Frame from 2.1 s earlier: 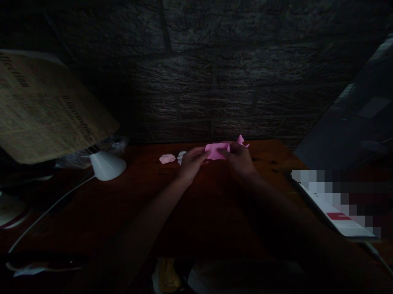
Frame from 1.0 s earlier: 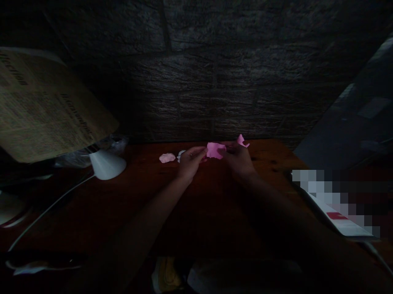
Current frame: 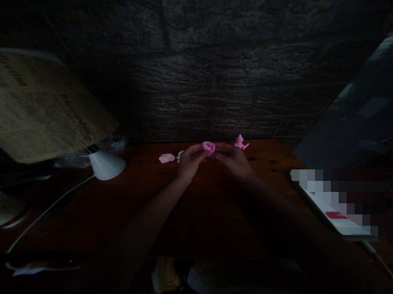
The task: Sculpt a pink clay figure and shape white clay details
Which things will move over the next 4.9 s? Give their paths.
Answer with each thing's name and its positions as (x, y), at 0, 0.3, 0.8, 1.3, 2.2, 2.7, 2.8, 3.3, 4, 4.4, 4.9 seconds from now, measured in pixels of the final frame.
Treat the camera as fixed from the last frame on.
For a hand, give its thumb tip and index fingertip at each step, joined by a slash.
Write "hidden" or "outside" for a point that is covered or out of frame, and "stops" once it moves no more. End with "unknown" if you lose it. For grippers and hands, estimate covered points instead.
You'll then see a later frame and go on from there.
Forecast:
light pink clay piece: (209, 148) (208, 148) (209, 148) (210, 149) (210, 151) (210, 151) (209, 152) (207, 150) (209, 150) (214, 147) (216, 156)
left hand: (210, 151)/(207, 147) (210, 151)/(207, 147) (210, 150)/(208, 146) (211, 151)/(209, 146) (205, 148)/(203, 147) (207, 152)/(204, 146) (202, 151)/(202, 145) (199, 145)/(195, 144) (201, 144)/(199, 144) (200, 145)/(198, 143) (203, 161)/(201, 153)
right hand: (210, 153)/(206, 146) (210, 153)/(206, 148) (210, 154)/(209, 150) (209, 156)/(210, 148) (214, 152)/(210, 147) (217, 151)/(211, 148) (218, 152)/(211, 149) (215, 155)/(211, 151) (211, 155)/(216, 157) (218, 150)/(220, 154) (221, 156)/(220, 156)

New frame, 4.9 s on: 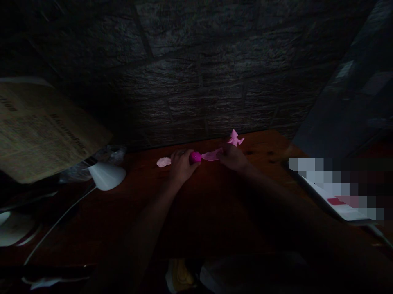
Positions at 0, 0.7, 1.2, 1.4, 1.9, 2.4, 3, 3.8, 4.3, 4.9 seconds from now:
light pink clay piece: (212, 155) (209, 155) (214, 170) (213, 170) (211, 167) (212, 164) (214, 164) (212, 165) (211, 166) (211, 162)
left hand: (200, 161)/(197, 153) (192, 155)/(190, 144) (209, 161)/(211, 153) (212, 163)/(213, 157) (207, 155)/(207, 156) (205, 154)/(206, 153) (207, 154)/(208, 155) stops
right hand: (217, 154)/(216, 155) (217, 154)/(211, 152) (214, 165)/(212, 165) (213, 164)/(211, 164) (211, 159)/(214, 165) (207, 158)/(211, 155) (208, 157)/(206, 152) (206, 157)/(206, 156) (206, 156)/(205, 153) (205, 150)/(204, 152)

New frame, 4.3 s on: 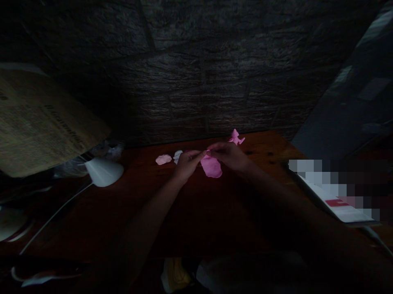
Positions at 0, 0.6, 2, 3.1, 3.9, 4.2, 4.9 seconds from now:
light pink clay piece: (211, 165) (212, 160) (209, 158) (207, 149) (206, 150) (208, 148) (206, 153)
left hand: (208, 152)/(208, 155) (208, 151)/(207, 155) (212, 155)/(210, 156) (201, 147)/(197, 148) (199, 144)/(196, 146) (201, 146)/(199, 149) (206, 150)/(203, 146)
right hand: (206, 154)/(205, 152) (206, 148)/(205, 150) (206, 153)/(206, 149) (207, 147)/(210, 151) (207, 147)/(213, 154) (210, 145)/(214, 152) (206, 151)/(211, 151)

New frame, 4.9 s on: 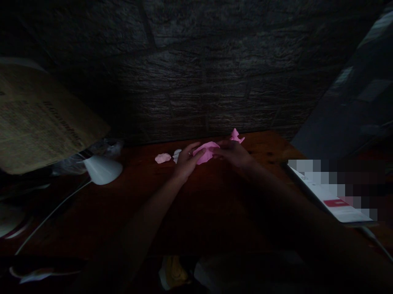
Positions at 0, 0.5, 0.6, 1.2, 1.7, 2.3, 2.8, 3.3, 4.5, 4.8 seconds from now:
light pink clay piece: (206, 152) (204, 154) (205, 156) (204, 155) (205, 158) (206, 155) (209, 154) (209, 155) (209, 148) (202, 143)
left hand: (206, 149)/(203, 145) (207, 153)/(205, 152) (208, 154)/(205, 152) (207, 152)/(206, 150) (205, 149)/(204, 149) (204, 151)/(204, 149) (206, 151)/(205, 148) (204, 146)/(204, 147) (201, 144)/(200, 147) (194, 142)/(194, 142)
right hand: (206, 150)/(211, 150) (207, 150)/(210, 152) (207, 150)/(209, 152) (205, 154)/(204, 154) (206, 155)/(205, 153) (205, 153)/(202, 151) (207, 150)/(205, 152) (207, 150)/(205, 146) (212, 138)/(210, 141) (205, 154)/(205, 136)

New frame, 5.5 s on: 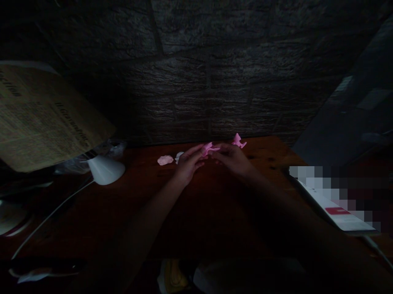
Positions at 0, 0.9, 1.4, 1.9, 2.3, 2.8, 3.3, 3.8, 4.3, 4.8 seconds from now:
left hand: (207, 150)/(205, 145) (205, 147)/(203, 155) (207, 150)/(206, 150) (209, 155)/(206, 147) (210, 154)/(206, 146) (209, 153)/(208, 150) (206, 151)/(204, 151) (206, 153)/(204, 151) (204, 151)/(204, 147) (204, 152)/(202, 150)
right hand: (208, 154)/(207, 152) (209, 150)/(208, 150) (209, 151)/(210, 148) (209, 153)/(213, 138) (210, 154)/(212, 143) (209, 155)/(211, 148) (208, 157)/(209, 149) (208, 161)/(208, 152) (208, 153)/(210, 146) (204, 161)/(205, 148)

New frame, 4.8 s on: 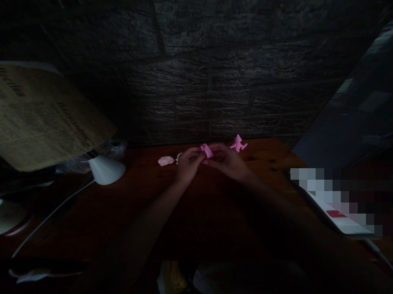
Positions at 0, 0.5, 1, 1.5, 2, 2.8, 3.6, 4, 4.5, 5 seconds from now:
light pink clay piece: (206, 150) (209, 151) (207, 150) (208, 151) (209, 149) (205, 151) (210, 154) (216, 159) (231, 163) (229, 168)
left hand: (205, 153)/(203, 151) (207, 152)/(204, 152) (206, 151)/(205, 149) (207, 150)/(204, 147) (209, 153)/(204, 149) (207, 153)/(204, 148) (209, 154)/(206, 152) (212, 160)/(216, 160) (204, 152)/(208, 150) (196, 149)/(197, 144)
right hand: (205, 162)/(205, 149) (213, 151)/(208, 151) (210, 156)/(207, 152) (208, 155)/(206, 151) (209, 155)/(207, 151) (210, 154)/(205, 153) (210, 154)/(211, 152) (212, 146)/(211, 158) (222, 135)/(227, 155) (218, 139)/(215, 150)

